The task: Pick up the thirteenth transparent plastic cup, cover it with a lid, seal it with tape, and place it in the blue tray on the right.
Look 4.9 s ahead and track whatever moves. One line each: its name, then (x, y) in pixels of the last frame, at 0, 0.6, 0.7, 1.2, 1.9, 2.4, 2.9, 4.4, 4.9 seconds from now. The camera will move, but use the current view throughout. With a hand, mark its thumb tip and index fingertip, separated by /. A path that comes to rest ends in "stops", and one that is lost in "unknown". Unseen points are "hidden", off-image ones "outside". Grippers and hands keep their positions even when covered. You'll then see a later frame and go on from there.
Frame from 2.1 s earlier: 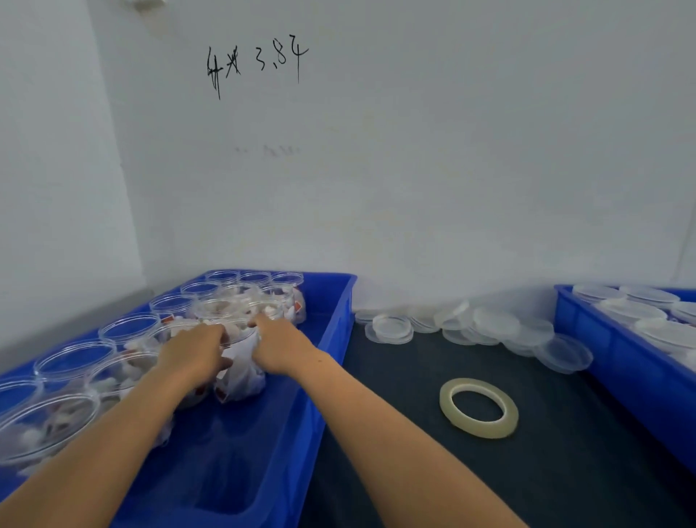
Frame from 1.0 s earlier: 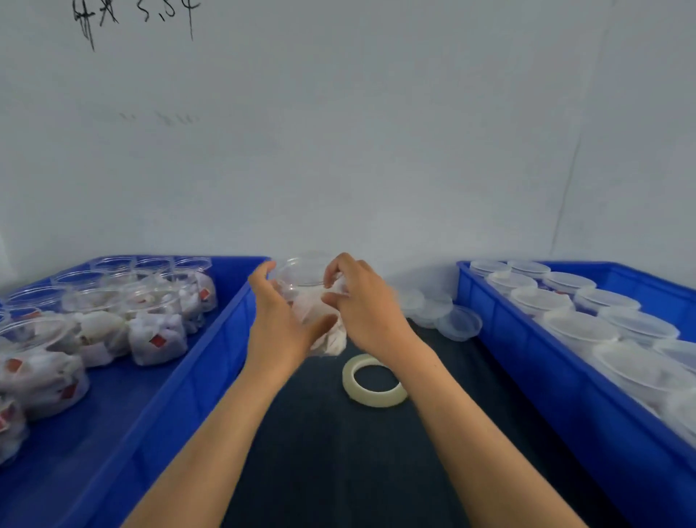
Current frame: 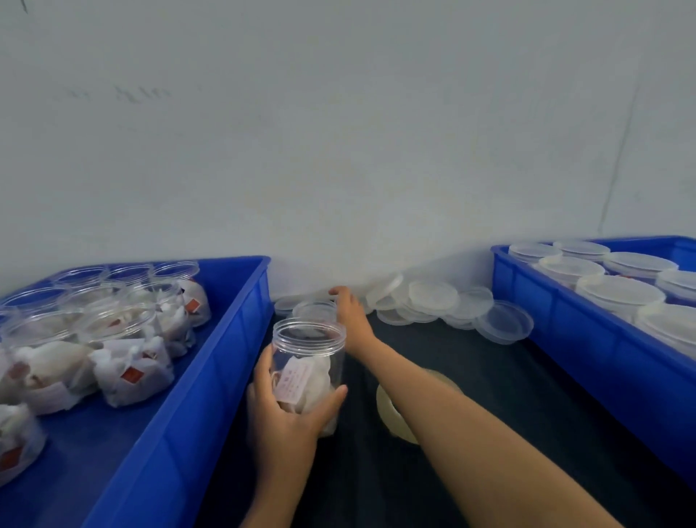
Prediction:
clear plastic cup of tea bags: (308, 376) (312, 372) (319, 374) (367, 390) (402, 410) (395, 414) (396, 419) (399, 390) (340, 377)
translucent round plastic lid: (316, 311) (320, 304) (330, 307) (432, 386) (455, 388) (452, 397) (453, 401) (462, 369) (336, 332)
left hand: (353, 395)/(276, 337) (355, 405)/(286, 337) (360, 408)/(293, 340) (397, 447)/(346, 373) (431, 486)/(367, 357) (383, 398)/(386, 391) (372, 399)/(395, 412) (420, 445)/(357, 344) (380, 427)/(318, 386)
right hand: (322, 321)/(330, 297) (323, 321)/(333, 282) (326, 334)/(343, 280) (420, 425)/(427, 332) (436, 393)/(429, 340) (438, 398)/(425, 332) (437, 407)/(414, 341) (447, 379)/(436, 309) (409, 417)/(395, 377)

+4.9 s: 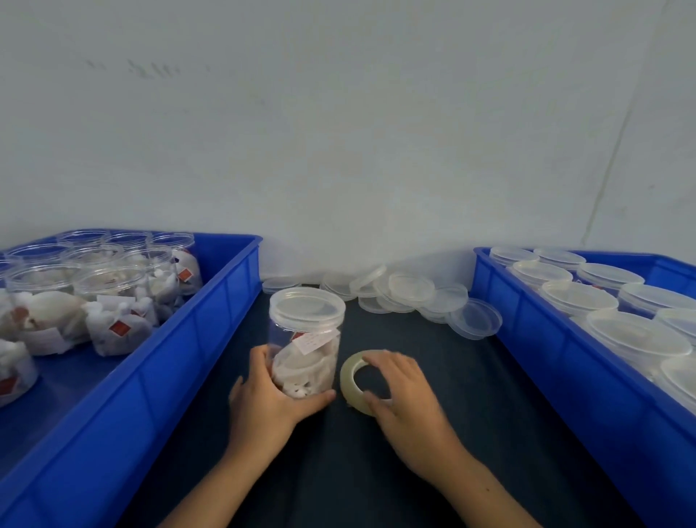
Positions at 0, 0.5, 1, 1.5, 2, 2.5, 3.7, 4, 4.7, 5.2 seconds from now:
clear plastic cup of tea bags: (306, 347) (317, 359) (314, 357) (314, 357) (314, 357) (314, 357) (322, 377) (348, 394) (358, 401) (356, 404)
translucent round plastic lid: (307, 306) (315, 320) (312, 320) (312, 320) (312, 320) (312, 320) (316, 319) (354, 333) (358, 337) (354, 340)
roll of clear yellowish tape: (372, 382) (396, 376) (376, 394) (382, 387) (385, 383) (384, 387) (424, 359) (421, 346) (414, 351) (407, 350)
left hand: (336, 394)/(285, 353) (341, 397)/(300, 356) (358, 398)/(356, 377) (354, 390)/(348, 375) (342, 382)/(348, 388) (334, 379)/(339, 382) (340, 360)/(303, 292) (375, 377)/(340, 300) (389, 381)/(353, 326) (373, 356)/(345, 335)
right hand: (363, 388)/(356, 352) (373, 382)/(382, 383) (357, 398)/(352, 372) (354, 400)/(344, 375) (351, 395)/(346, 362) (364, 386)/(381, 402) (396, 353)/(390, 374) (386, 343)/(387, 364) (373, 345)/(371, 363) (371, 346)/(377, 363)

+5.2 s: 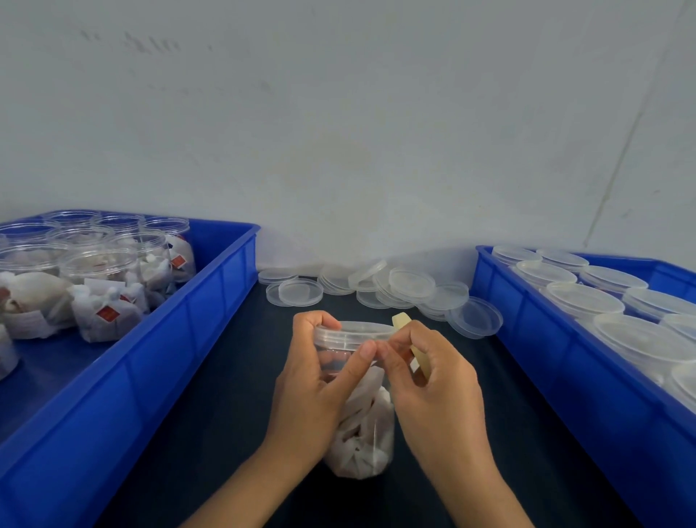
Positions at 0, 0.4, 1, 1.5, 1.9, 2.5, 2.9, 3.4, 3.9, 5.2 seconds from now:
clear plastic cup of tea bags: (358, 402) (352, 398) (332, 401) (342, 393) (326, 394) (321, 400) (324, 407) (333, 401) (324, 400) (327, 394)
translucent round plastic lid: (357, 334) (351, 332) (351, 339) (359, 333) (336, 330) (335, 333) (340, 339) (340, 334) (336, 335) (353, 332)
roll of clear yellowish tape: (414, 347) (456, 345) (423, 356) (410, 357) (400, 358) (410, 356) (405, 355) hidden hidden hidden
left hand: (378, 353)/(348, 329) (365, 341)/(344, 324) (349, 354)/(326, 310) (345, 325)/(342, 307) (370, 353)/(328, 319) (358, 358)/(337, 322) (344, 366)/(324, 321) (369, 343)/(332, 320) (371, 373)/(328, 321) (326, 315)/(329, 339)
right hand: (375, 341)/(381, 360) (406, 341)/(388, 332) (398, 347)/(383, 316) (396, 344)/(392, 297) (376, 351)/(382, 303) (393, 354)/(380, 321) (387, 356)/(363, 314) (388, 350)/(368, 304) (384, 353)/(366, 305) (383, 351)/(371, 309)

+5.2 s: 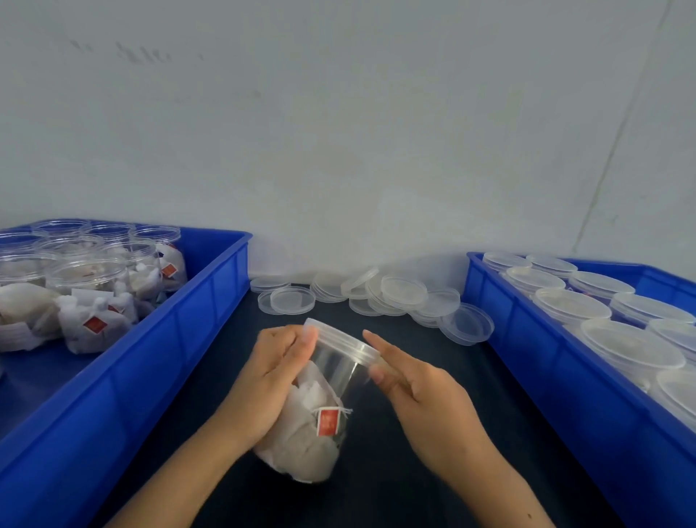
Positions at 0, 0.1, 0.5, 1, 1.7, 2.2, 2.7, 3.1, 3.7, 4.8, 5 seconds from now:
clear plastic cup of tea bags: (315, 404) (319, 402) (307, 405) (297, 408) (314, 408) (291, 406) (294, 408) (299, 398) (290, 403) (304, 398) (308, 397)
translucent round plastic lid: (341, 341) (338, 338) (324, 341) (315, 344) (338, 344) (306, 342) (314, 346) (318, 342) (308, 341) (320, 343) (323, 342)
roll of clear yellowish tape: hidden hidden hidden (389, 376) (378, 379) (370, 382) (384, 369) (379, 369) (371, 370) (378, 375) (380, 371)
left hand: (313, 324)/(318, 348) (304, 329)/(314, 351) (356, 369)/(307, 333) (340, 371)/(319, 335) (318, 329)/(335, 326) (338, 369)/(307, 322) (313, 389)/(314, 330) (353, 388)/(300, 282) (331, 369)/(316, 321) (357, 391)/(317, 313) (362, 388)/(317, 311)
right hand: (371, 360)/(360, 318) (370, 360)/(362, 315) (362, 376)/(354, 309) (377, 365)/(369, 332) (367, 363)/(361, 320) (360, 370)/(357, 329) (361, 360)/(347, 323) (357, 372)/(348, 382) (356, 362)/(384, 398) (350, 373)/(376, 403) (362, 365)/(384, 402)

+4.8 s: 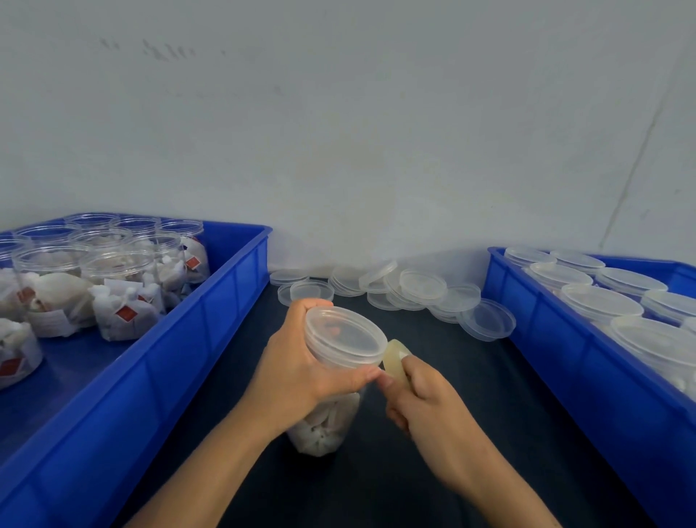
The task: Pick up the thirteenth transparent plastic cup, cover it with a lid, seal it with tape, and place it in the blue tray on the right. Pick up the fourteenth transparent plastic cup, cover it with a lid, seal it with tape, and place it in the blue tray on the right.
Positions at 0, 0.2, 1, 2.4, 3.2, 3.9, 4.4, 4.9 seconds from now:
clear plastic cup of tea bags: (329, 388) (333, 387) (363, 428) (421, 355) (545, 218) (542, 230) stops
translucent round plastic lid: (345, 334) (347, 334) (378, 387) (421, 293) (555, 180) (552, 195) stops
roll of clear yellowish tape: (401, 367) (404, 363) (493, 349) hidden hidden hidden (415, 382) (415, 382)
left hand: (382, 382)/(341, 305) (387, 379)/(340, 303) (420, 452)/(369, 332) (474, 305)/(441, 288) (557, 227)/(525, 196) (516, 249)/(511, 242) (372, 324)/(379, 319) (296, 296)/(301, 291)
right hand: (373, 365)/(400, 395) (387, 357)/(408, 394) (489, 342)/(480, 369) (447, 293)/(427, 279) (540, 199)/(570, 175) (536, 222)/(578, 215) (497, 287)/(496, 277) (380, 314)/(369, 304)

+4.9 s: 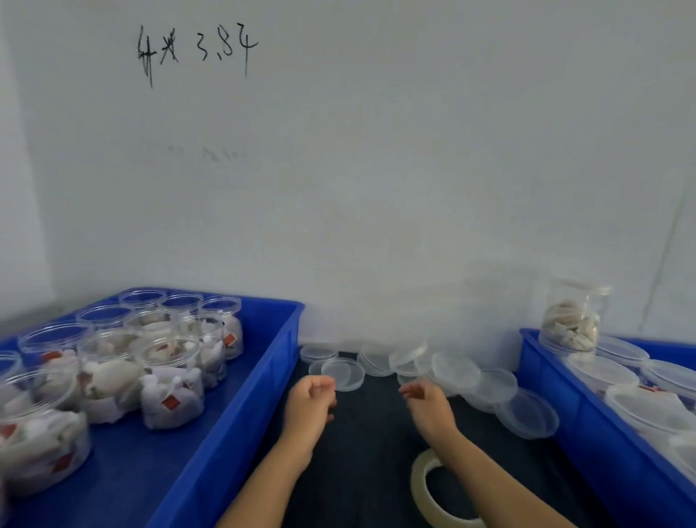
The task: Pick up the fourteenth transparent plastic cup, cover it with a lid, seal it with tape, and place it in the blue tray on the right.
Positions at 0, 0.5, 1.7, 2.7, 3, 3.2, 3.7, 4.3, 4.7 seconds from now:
clear plastic cup of tea bags: (170, 382) (186, 356) (334, 323) (332, 405) (324, 407) (327, 405) (356, 419) (354, 436) (366, 439)
translucent round plastic lid: (343, 373) hidden hidden hidden hidden hidden (410, 424) (403, 418) (409, 411)
left hand: (330, 388)/(335, 382) (180, 341)/(176, 322) (340, 312)/(330, 298) (354, 452)/(306, 404) (349, 449)/(299, 400) (349, 442)/(302, 398) (363, 461)/(321, 423) (349, 436)/(349, 420) (350, 425)/(390, 449)
right hand: (412, 403)/(400, 392) (237, 336)/(222, 323) (346, 314)/(349, 307) (343, 395)/(368, 369) (342, 376)/(361, 347) (346, 366)/(360, 347) (404, 443)/(410, 369) (401, 398)/(382, 370) (402, 400)/(375, 371)

